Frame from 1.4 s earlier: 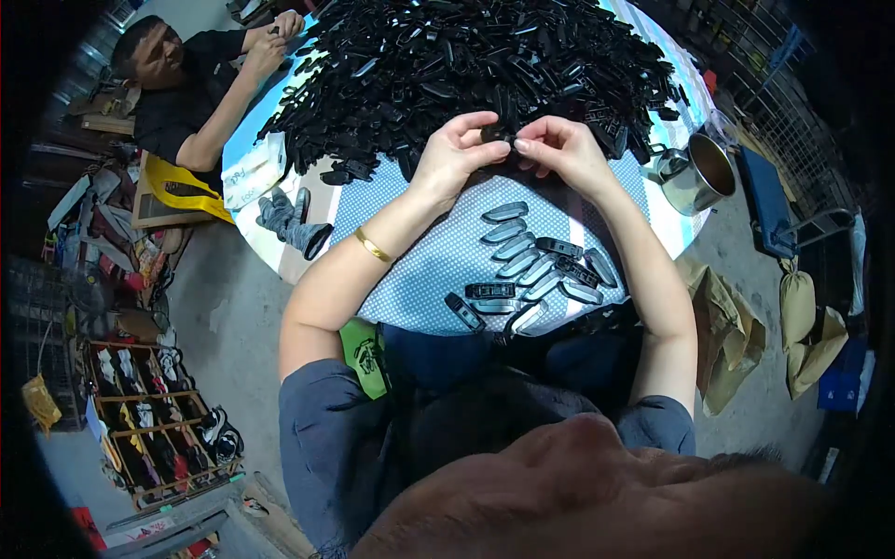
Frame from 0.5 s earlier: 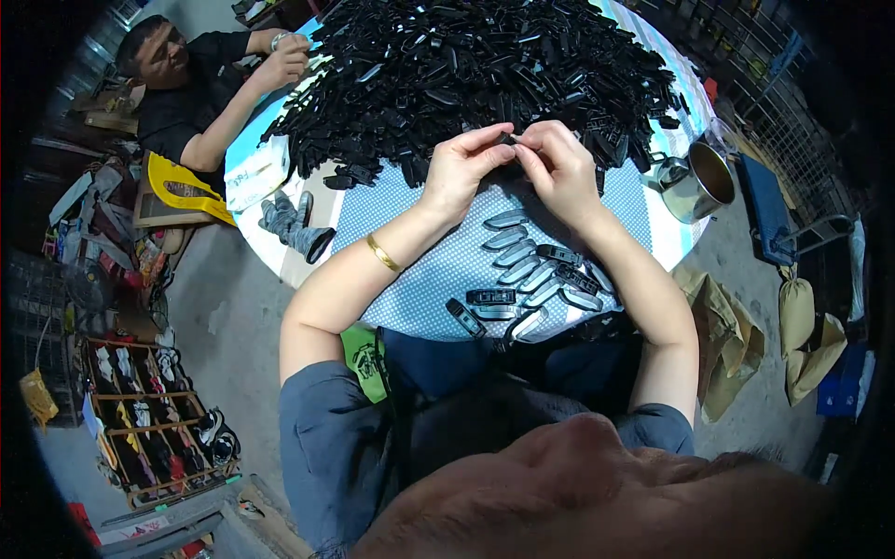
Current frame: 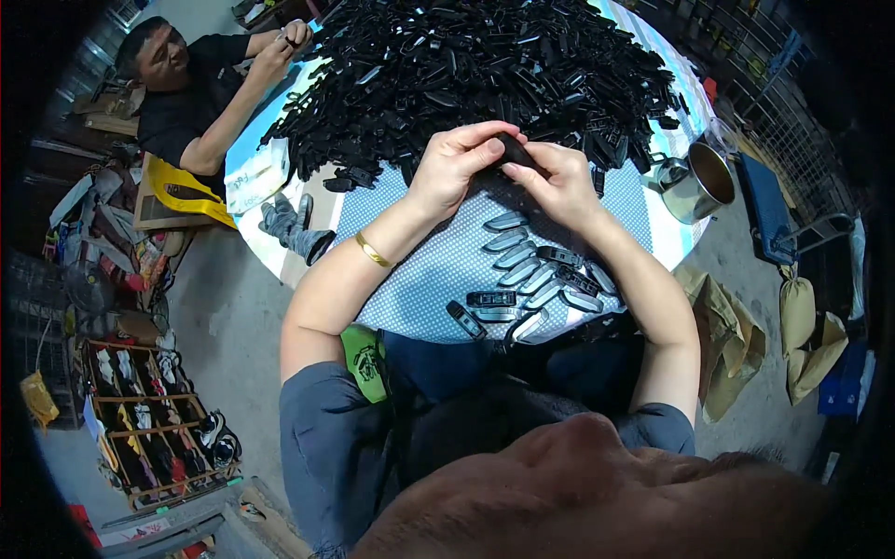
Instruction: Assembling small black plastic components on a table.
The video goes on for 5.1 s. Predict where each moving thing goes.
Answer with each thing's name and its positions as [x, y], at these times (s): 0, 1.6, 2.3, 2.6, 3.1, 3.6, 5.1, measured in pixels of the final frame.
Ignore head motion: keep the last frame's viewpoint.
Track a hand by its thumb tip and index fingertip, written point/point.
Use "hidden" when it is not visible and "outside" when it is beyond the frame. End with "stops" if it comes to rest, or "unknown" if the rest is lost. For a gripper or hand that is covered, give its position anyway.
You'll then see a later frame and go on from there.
black oblong plastic shell: [516, 151] [521, 235] stops
black oblong plastic shell: hidden hidden [496, 142] [504, 143] [511, 145] [518, 153] [548, 271]
left hand: [498, 143]/[514, 129] [512, 170]/[516, 151] [499, 152]/[500, 136] [498, 155]/[498, 137] [498, 144]/[506, 126] [498, 148]/[512, 136] [494, 131]/[496, 111]
right hand: [506, 170]/[510, 155] [557, 129]/[554, 109] [527, 148]/[521, 119] [521, 161]/[512, 131] [508, 164]/[517, 134] [503, 171]/[507, 156] [536, 145]/[539, 130]

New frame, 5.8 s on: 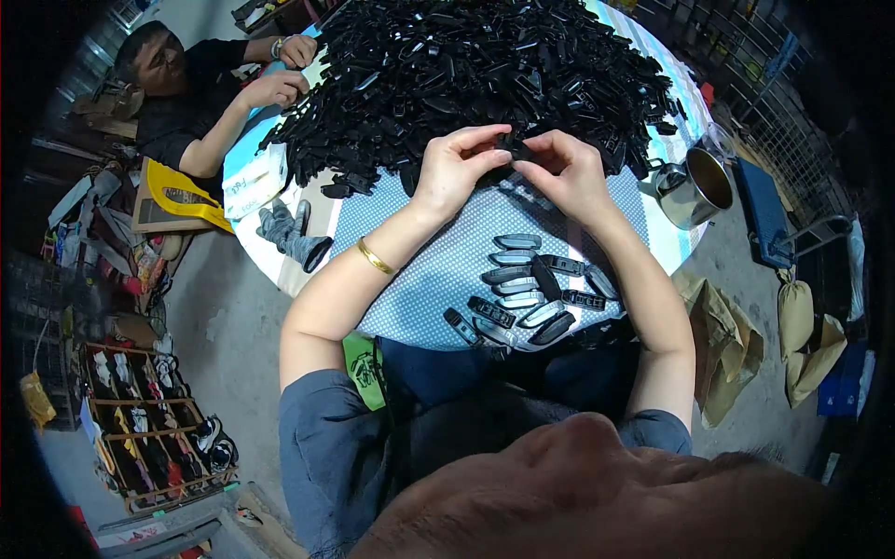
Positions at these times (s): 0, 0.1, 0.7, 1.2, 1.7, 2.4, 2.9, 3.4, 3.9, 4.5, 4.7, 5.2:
black oblong plastic shell: [508, 144] [511, 145] [516, 156] [504, 207] [491, 256] stops
black oblong plastic shell: hidden hidden hidden hidden [528, 166] [507, 148] [510, 147] [513, 152] [514, 159] [525, 236] [518, 242] [518, 242]
left hand: [502, 158]/[505, 131] [508, 156]/[509, 130] [497, 148]/[512, 133] [553, 230]/[536, 215] [529, 178]/[528, 161] [507, 165]/[510, 144] [505, 163]/[507, 138] [497, 150]/[511, 132] [497, 151]/[510, 136] [537, 259]/[544, 232] [532, 210]/[544, 173] [500, 154]/[502, 134]
right hand: [518, 169]/[524, 149] [519, 165]/[531, 148] [513, 175]/[516, 155] [585, 156]/[574, 140] [560, 148]/[558, 128] [538, 150]/[537, 116] [526, 148]/[522, 147] [508, 173]/[511, 157] [505, 180]/[511, 160] [594, 199]/[601, 183] [580, 191]/[587, 184] [563, 171]/[541, 149]

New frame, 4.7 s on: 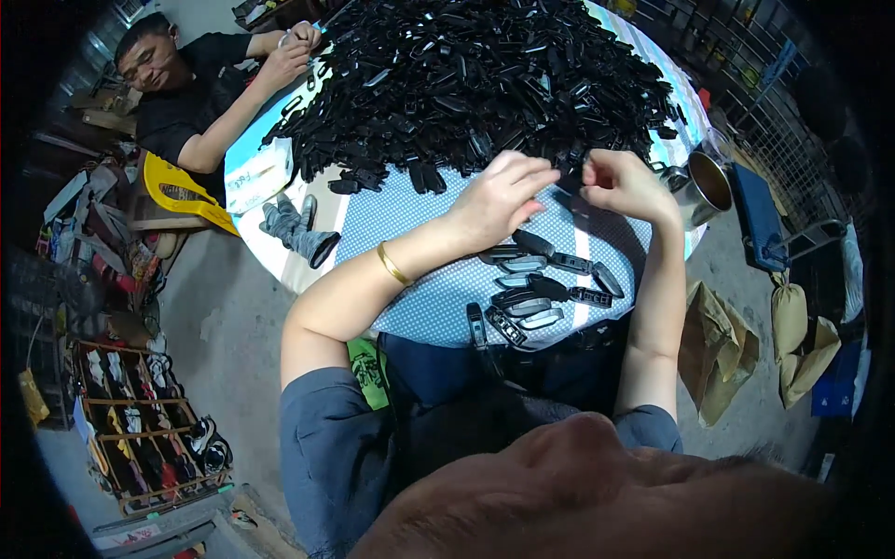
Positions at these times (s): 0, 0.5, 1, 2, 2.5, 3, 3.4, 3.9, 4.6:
black oblong plastic shell: hidden [514, 147] [506, 136] [517, 147] [520, 176] [520, 225] stops
black oblong plastic shell: hidden hidden hidden hidden hidden hidden [477, 181] [511, 141] [512, 144]
left hand: [543, 209]/[555, 173] [512, 154]/[513, 134] [497, 134]/[510, 128] [495, 137]/[501, 122] [484, 147]/[490, 118] [426, 182]/[441, 173] [472, 187]/[469, 177] [505, 154]/[500, 126] [500, 152]/[505, 128]
right hand: [588, 192]/[595, 186] [571, 172]/[550, 150] [532, 132]/[519, 115] [507, 161]/[515, 150] [520, 197]/[518, 177] [528, 167]/[520, 154] [525, 154]/[521, 139] [520, 158]/[518, 136] [516, 161]/[520, 134]

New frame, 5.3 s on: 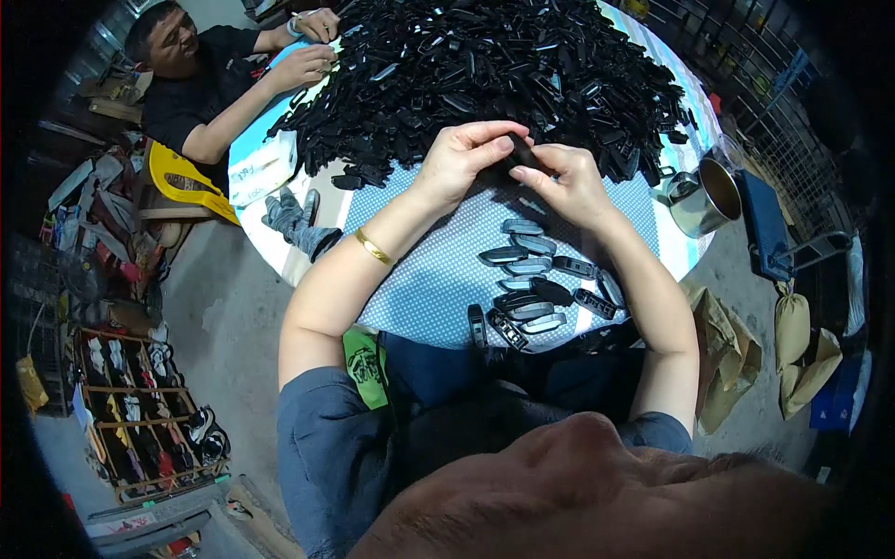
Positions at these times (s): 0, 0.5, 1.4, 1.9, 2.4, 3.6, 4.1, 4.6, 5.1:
black oblong plastic shell: [523, 152] [540, 256] [540, 256] [540, 256] [540, 256] hidden hidden hidden hidden
black oblong plastic shell: hidden [523, 168] [514, 138] [521, 140] [527, 147] [547, 263] stops
left hand: [505, 142]/[521, 128] [525, 190]/[521, 163] [515, 144]/[525, 131] [513, 152]/[515, 130] [513, 145]/[518, 124] [519, 177]/[513, 170] [509, 145]/[519, 140] [503, 149]/[512, 137] [512, 140]/[526, 126]
right hand: [517, 175]/[520, 160] [583, 140]/[571, 126] [569, 123]/[569, 109] [530, 155]/[530, 130] [520, 162]/[531, 133] [598, 146]/[597, 129] [531, 152]/[528, 140] [531, 151]/[526, 148] [520, 161]/[520, 152]

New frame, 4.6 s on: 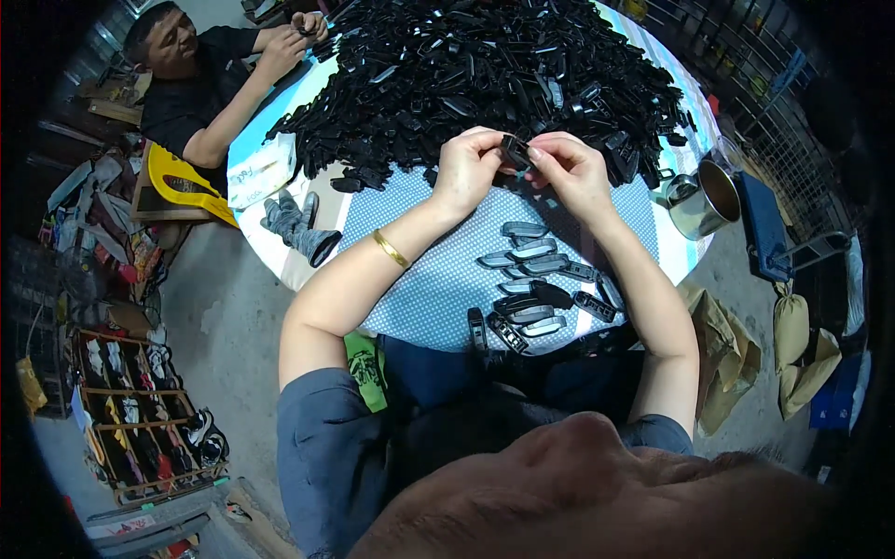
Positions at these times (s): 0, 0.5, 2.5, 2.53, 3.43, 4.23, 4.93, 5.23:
black oblong plastic shell: [516, 154] [525, 151] [532, 231] [532, 231] [532, 231] [532, 231] hidden hidden
black oblong plastic shell: hidden hidden hidden hidden [525, 143] [525, 150] [493, 243] [493, 243]
left hand: [501, 152]/[511, 139] [511, 143]/[525, 129] [521, 182]/[530, 166] [523, 183]/[532, 166] [511, 145]/[518, 128] [516, 143]/[527, 131] [490, 170]/[501, 154] [486, 167]/[501, 151]
right hand: [530, 153]/[525, 150] [519, 164]/[519, 155] [565, 129]/[561, 120] [565, 128]/[561, 120] [535, 146]/[533, 147] [521, 169]/[525, 158] [525, 188]/[510, 173] [529, 190]/[525, 181]

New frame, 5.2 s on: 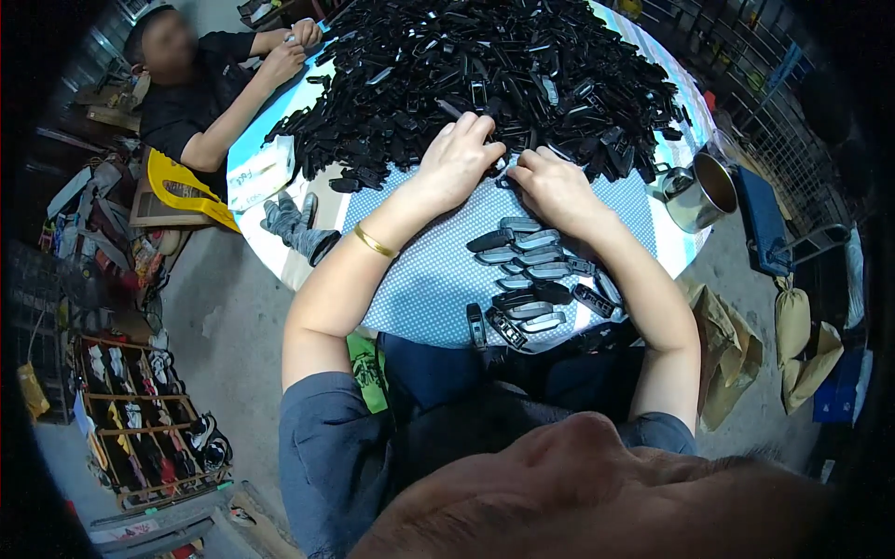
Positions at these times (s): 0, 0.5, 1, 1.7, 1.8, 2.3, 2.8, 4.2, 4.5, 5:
black oblong plastic shell: hidden [508, 136] [515, 144] [519, 149] [533, 161] [538, 247] stops
black oblong plastic shell: hidden hidden hidden hidden hidden hidden [558, 139] [521, 143] [520, 149] [523, 223]
left hand: [481, 166]/[496, 149] [507, 155]/[510, 123] [506, 149]/[512, 128] [506, 140]/[517, 128] [526, 176]/[536, 154] [508, 175]/[495, 157] [495, 188]/[489, 178] [513, 148]/[514, 128] [510, 145]/[519, 130] [515, 202]/[515, 194]
right hand: [525, 187]/[520, 178] [539, 144]/[529, 120] [525, 149]/[520, 140] [530, 146]/[523, 148] [584, 104]/[562, 114] [525, 165]/[541, 160] [555, 144]/[543, 119] [519, 161]/[521, 133] [512, 173]/[514, 157] [582, 127]/[585, 123]

